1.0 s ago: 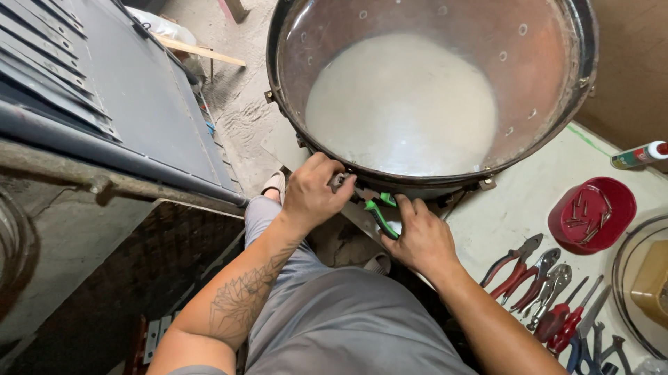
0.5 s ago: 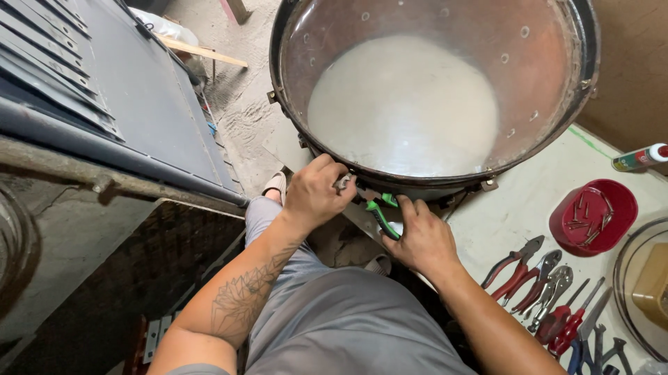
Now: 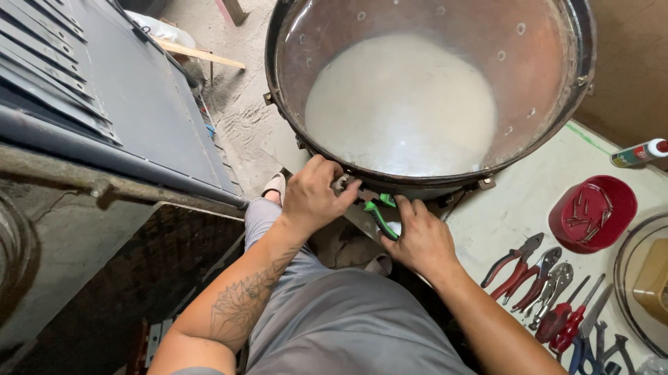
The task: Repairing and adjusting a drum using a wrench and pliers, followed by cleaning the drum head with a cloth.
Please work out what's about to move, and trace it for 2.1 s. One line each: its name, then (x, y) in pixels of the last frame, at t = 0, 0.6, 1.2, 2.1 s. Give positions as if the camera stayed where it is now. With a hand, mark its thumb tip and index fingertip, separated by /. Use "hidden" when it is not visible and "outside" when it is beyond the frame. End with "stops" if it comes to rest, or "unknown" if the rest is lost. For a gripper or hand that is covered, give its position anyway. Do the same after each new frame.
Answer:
green-handled pliers: (379, 206) (379, 206) (379, 206) (487, 244)
right hand: (379, 234)/(399, 198) (380, 235)/(399, 199) (380, 235)/(399, 199) (479, 267)/(507, 249)

